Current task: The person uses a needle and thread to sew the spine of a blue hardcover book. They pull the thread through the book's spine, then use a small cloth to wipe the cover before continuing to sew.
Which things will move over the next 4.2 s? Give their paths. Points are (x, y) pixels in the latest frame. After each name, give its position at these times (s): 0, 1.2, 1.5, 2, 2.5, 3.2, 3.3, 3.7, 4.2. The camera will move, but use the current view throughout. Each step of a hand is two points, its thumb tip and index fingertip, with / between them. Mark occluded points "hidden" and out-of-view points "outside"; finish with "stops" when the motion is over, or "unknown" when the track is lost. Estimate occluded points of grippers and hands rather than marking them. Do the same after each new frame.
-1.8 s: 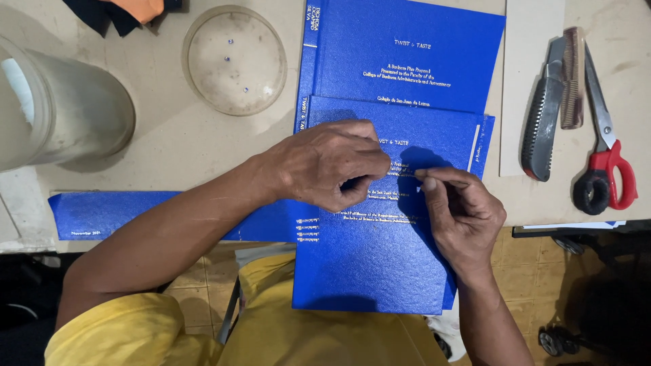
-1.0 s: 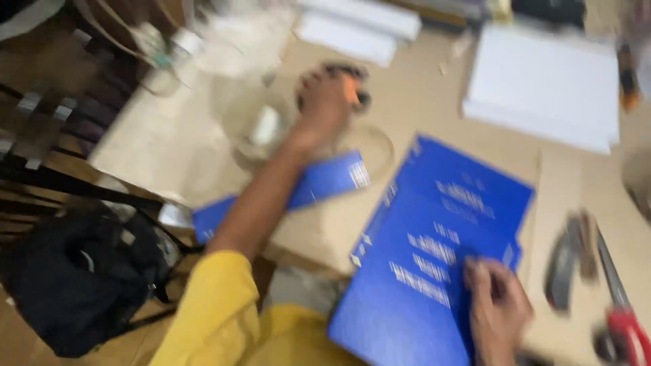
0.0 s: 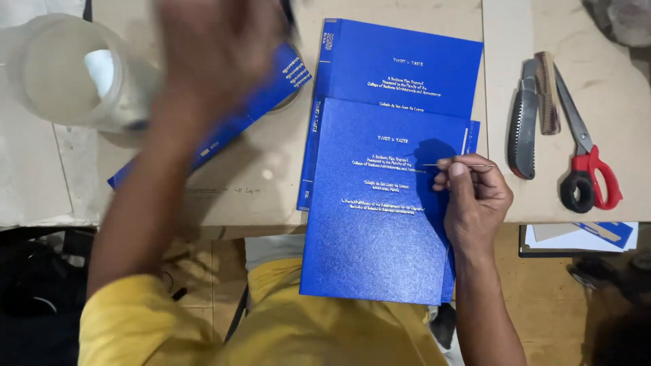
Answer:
thin metal needle: (437, 165) (424, 159) (384, 142) (413, 138) (442, 133) (441, 135) (441, 135) (438, 137) (435, 136)
black, orange and red cloth: hidden (386, 161) (354, 151) (350, 157) (376, 179) (377, 170) (376, 166) (367, 149) (363, 145)
left hand: (300, 61)/(327, 34) (391, 196)/(398, 172) (392, 197)/(381, 191) (392, 200)/(380, 190) (375, 175)/(384, 150) (383, 199)/(398, 182) (384, 198)/(399, 179) (385, 186)/(397, 165) (387, 185)/(389, 162)
right hand: (456, 165)/(457, 160) (443, 155)/(439, 151) (402, 140)/(398, 134) (392, 142)/(389, 138) (461, 130)/(459, 126) (460, 130)/(459, 127) (461, 131)/(460, 128) (459, 132)/(460, 130) (455, 131)/(454, 132)

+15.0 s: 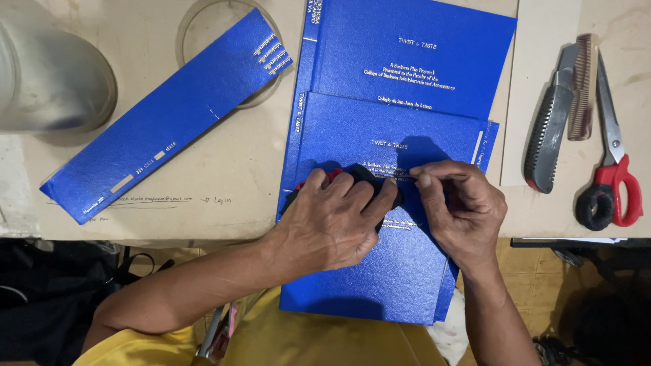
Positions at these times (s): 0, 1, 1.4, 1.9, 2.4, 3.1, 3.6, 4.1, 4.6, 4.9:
thin metal needle: (411, 177) (412, 177) (411, 178) (411, 178) (433, 169) (432, 169) (427, 172) (433, 176) (429, 171) (430, 170)
black, orange and red cloth: (349, 184) (349, 185) (349, 185) (349, 185) (352, 192) (353, 181) (354, 178) (255, 193) (99, 149) (75, 136)
long blue strip with gold lettering: (171, 116) (171, 116) (171, 116) (171, 116) (171, 116) (171, 116) (171, 116) (171, 116) (166, 104) (129, 89)
left hand: (370, 216)/(389, 184) (369, 216)/(389, 183) (369, 216)/(389, 184) (369, 216)/(389, 184) (371, 225)/(392, 190) (386, 210)/(397, 186) (387, 211)/(393, 194) (276, 227)/(287, 204) (185, 138)/(148, 95) (143, 101)/(111, 60)
right hand: (423, 176)/(425, 172) (424, 177)/(426, 173) (423, 177)/(424, 174) (424, 177)/(425, 174) (449, 166)/(452, 165) (448, 167)/(451, 168) (441, 167)/(444, 164) (453, 171)/(461, 156) (445, 163)/(450, 151) (447, 167)/(454, 156)

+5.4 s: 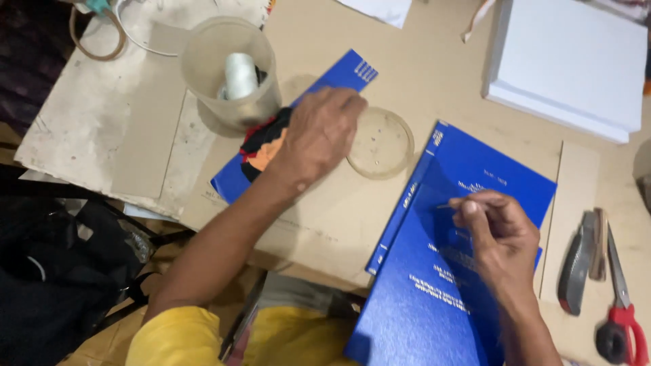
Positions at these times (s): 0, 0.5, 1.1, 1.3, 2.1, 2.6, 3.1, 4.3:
thin metal needle: (454, 205) (575, 203) outside outside outside (483, 168) (406, 141) (396, 142)
left hand: (348, 116)/(355, 114) (377, 156)/(378, 128) (383, 151)/(395, 99) (398, 138)/(409, 88) (374, 124)/(386, 100) (372, 135)/(380, 122) (362, 144)/(370, 145) (357, 146)/(372, 151)
right hand: (473, 204)/(472, 202) outside outside outside outside (506, 164)/(510, 157) (412, 142)/(415, 133) (404, 139)/(406, 134)

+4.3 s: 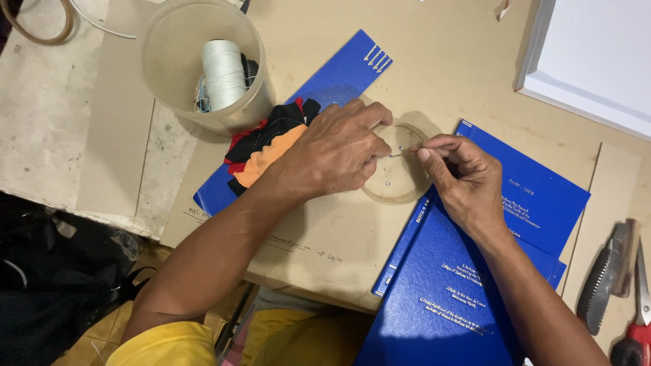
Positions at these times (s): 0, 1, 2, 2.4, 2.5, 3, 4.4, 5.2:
thin metal needle: (410, 151) (409, 144) (455, 156) (455, 159) (455, 159) (454, 163) stops
left hand: (364, 156)/(380, 161) (368, 160)/(383, 160) (418, 170)/(428, 165) (421, 172)/(431, 165) (421, 172)/(430, 165) (419, 173)/(427, 166) (421, 180)/(434, 170) (422, 179)/(434, 173)
right hand: (419, 149)/(421, 143) (417, 144)/(420, 135) (469, 159)/(478, 149) (468, 161)/(479, 151) stops

